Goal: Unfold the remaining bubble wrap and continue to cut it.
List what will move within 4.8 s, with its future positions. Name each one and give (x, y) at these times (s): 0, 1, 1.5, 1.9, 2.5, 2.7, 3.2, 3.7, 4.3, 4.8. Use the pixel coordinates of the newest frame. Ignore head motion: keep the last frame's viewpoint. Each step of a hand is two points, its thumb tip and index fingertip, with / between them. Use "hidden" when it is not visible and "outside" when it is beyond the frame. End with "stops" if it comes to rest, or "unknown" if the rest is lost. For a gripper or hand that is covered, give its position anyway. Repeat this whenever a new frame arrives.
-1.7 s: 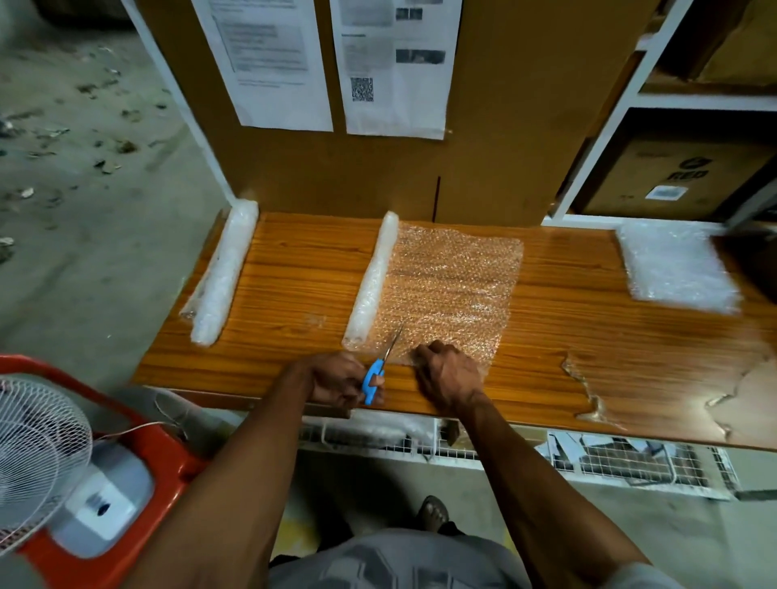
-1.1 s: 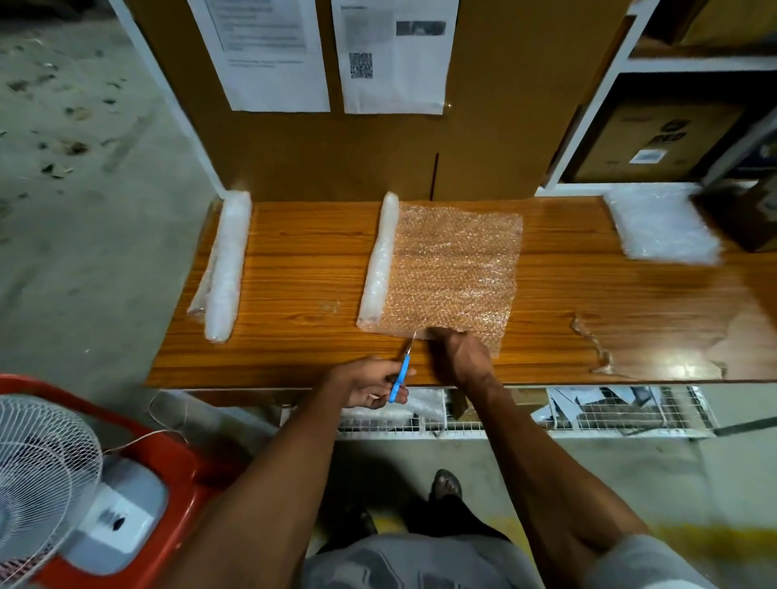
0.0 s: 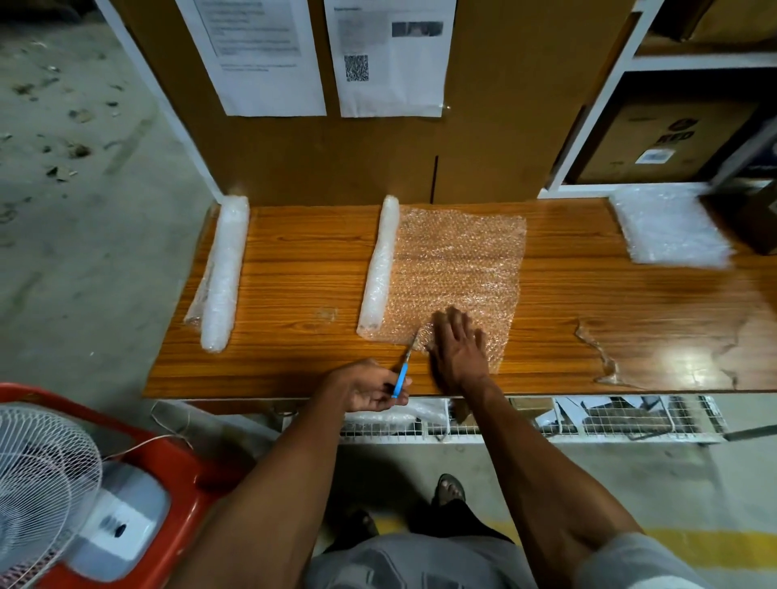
blue-handled scissors: (404, 368) (412, 354) (418, 346) (425, 333) (422, 327) (423, 327) (426, 322) (430, 324) (435, 309) (442, 305)
left hand: (409, 384)/(407, 389) (410, 372)/(401, 367) (419, 357)/(421, 362) (428, 343)/(428, 349) (429, 335)/(431, 339) (432, 332)/(427, 341) (432, 336)/(431, 338) (437, 329)/(434, 336) (444, 320)/(445, 321) (454, 318)/(448, 320)
right hand: (430, 342)/(442, 312) (430, 346)/(451, 311) (436, 341)/(449, 308) (437, 341)/(450, 308) (434, 336)/(447, 302) (433, 337)/(447, 303) (435, 340)/(448, 305) (442, 326)/(456, 293) (444, 331)/(459, 298) (455, 309)/(471, 282)

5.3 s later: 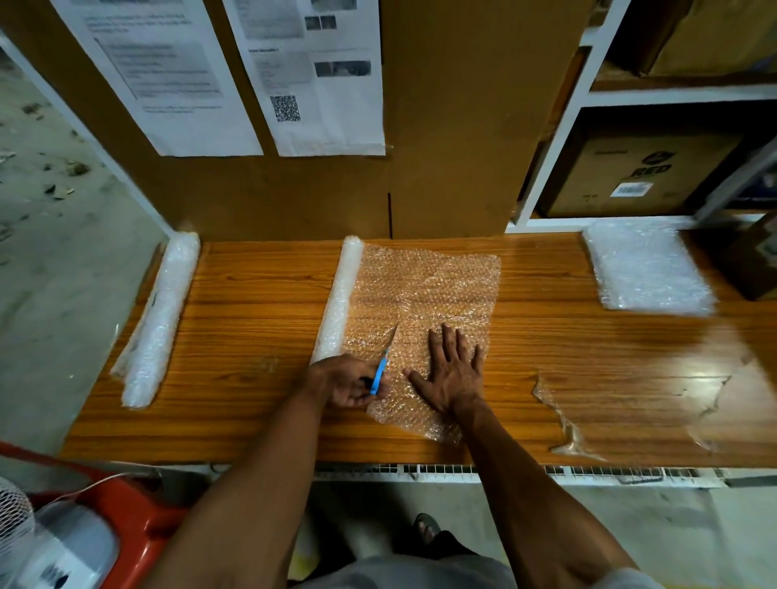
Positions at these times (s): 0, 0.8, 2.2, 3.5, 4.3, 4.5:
blue-handled scissors: (382, 364) (393, 357) (401, 324) (405, 311) (410, 308) (411, 305)
left hand: (385, 379)/(388, 380) (408, 351)/(400, 379) (413, 332)/(406, 342) (418, 303)/(413, 324) (422, 314)/(413, 327) (423, 306)/(415, 322)
right hand: (407, 365)/(436, 329) (414, 370)/(447, 325) (412, 366)/(443, 318) (418, 326)/(432, 298) (428, 314)/(440, 293) (426, 311)/(438, 284)

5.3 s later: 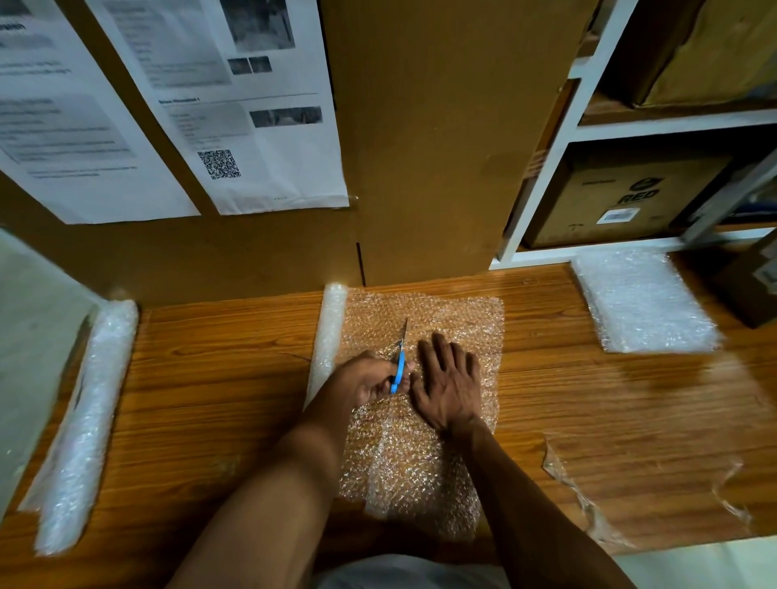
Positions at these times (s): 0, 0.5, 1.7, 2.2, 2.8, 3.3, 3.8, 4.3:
blue-handled scissors: (401, 361) (402, 349) (404, 326) (403, 324) (378, 361) (385, 342) (375, 365) (375, 365)
cut bubble wrap piece: hidden hidden (437, 411) (437, 411) (455, 434) stops
left hand: (413, 369)/(401, 376) (417, 345)/(410, 364) (421, 323)/(414, 340) (397, 334)/(403, 338) (361, 366)/(353, 354) (396, 363)/(399, 361) (433, 420)/(439, 405) (421, 405)/(431, 407)
right hand: (413, 374)/(427, 342) (418, 363)/(431, 330) (417, 363)/(432, 329) (419, 363)/(433, 330) (436, 389)/(452, 352) (451, 399)/(466, 372) (484, 446)/(494, 428) (496, 438)/(501, 425)

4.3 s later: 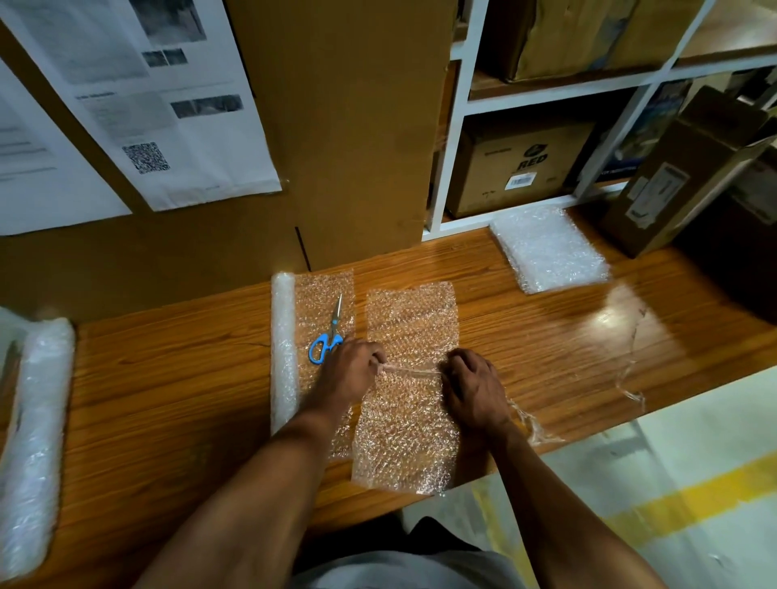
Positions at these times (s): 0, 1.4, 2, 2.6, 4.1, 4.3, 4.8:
cut bubble wrap piece: (409, 383) (405, 367) (515, 299) (590, 238) (567, 239) (556, 244) (559, 243)
left hand: (376, 363)/(385, 362) (365, 314)/(360, 289) (473, 282)/(492, 269) (568, 240)/(568, 203) (558, 238)/(537, 207) (559, 245)/(536, 220) (523, 228)/(500, 218)
right hand: (444, 376)/(447, 365) (448, 351)/(451, 337) (551, 283)/(566, 263) (608, 245)/(606, 203) (574, 232)/(571, 206) (556, 234)/(549, 215) (572, 219)/(570, 209)

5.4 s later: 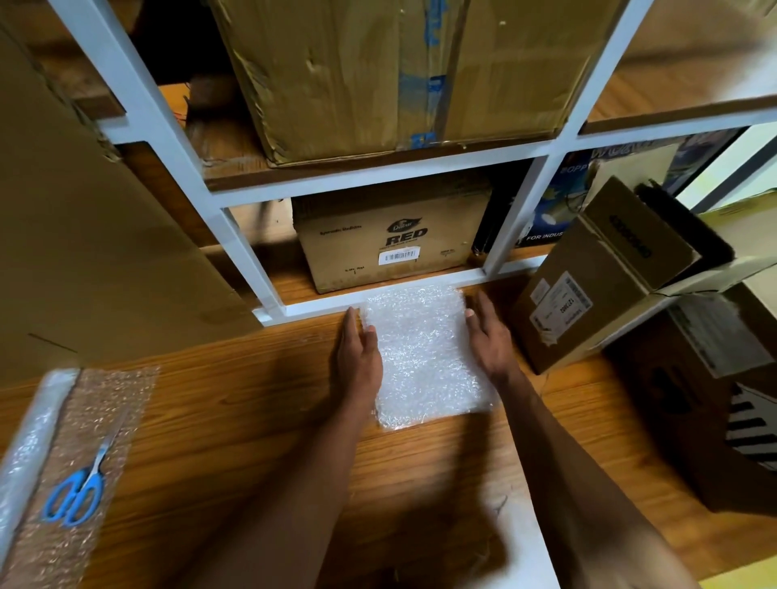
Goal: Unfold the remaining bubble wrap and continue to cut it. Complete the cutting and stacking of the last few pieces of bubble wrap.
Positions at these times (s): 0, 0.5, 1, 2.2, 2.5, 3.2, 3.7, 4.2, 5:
thin bubble wrap roll with loose end: (55, 474) (55, 474) (55, 474) (55, 474) (55, 474) (55, 474) (70, 492) (70, 497) (98, 514)
left hand: (370, 325)/(351, 306) (379, 353)/(361, 328) (441, 412)/(418, 347) (387, 300)/(377, 280) (380, 301)/(380, 285) (244, 432)/(259, 423) (52, 540)/(70, 509) outside (14, 577)/(13, 516)
right hand: (467, 310)/(478, 290) (462, 338)/(468, 317) (432, 424)/(438, 333) (431, 299)/(430, 272) (439, 293)/(434, 271) (289, 438)/(285, 419) (53, 566)/(88, 525) (73, 560)/(113, 516) (96, 580)/(135, 566)

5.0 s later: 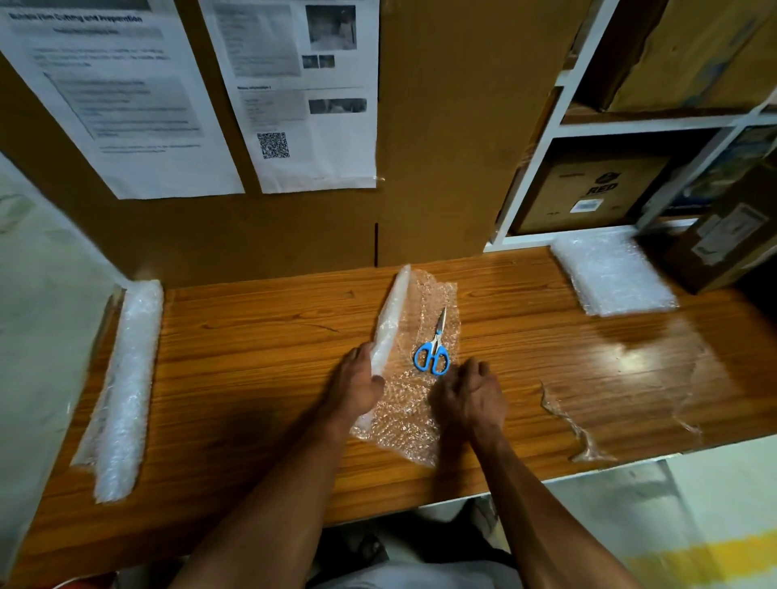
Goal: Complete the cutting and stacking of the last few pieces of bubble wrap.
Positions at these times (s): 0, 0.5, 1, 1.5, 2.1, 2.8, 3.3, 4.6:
blue-handled scissors: (433, 349) (433, 349) (433, 349) (433, 349) (433, 349) (450, 349) (432, 351) (310, 498)
thin bubble wrap roll with loose end: (401, 358) (396, 358) (393, 363) (383, 363) (375, 364) (379, 359) (379, 359) (370, 361)
left hand: (381, 376)/(372, 340) (380, 374)/(374, 334) (369, 375)/(365, 339) (339, 380)/(339, 337) (320, 384)/(313, 344) (444, 364)/(436, 352) (438, 366)/(433, 366) (315, 502)/(317, 509)
right hand: (449, 375)/(462, 374) (447, 372)/(458, 344) (455, 374)/(466, 346) (457, 382)/(465, 347) (450, 381)/(462, 346) (460, 375)/(464, 349) (449, 389)/(457, 343) (376, 430)/(381, 435)

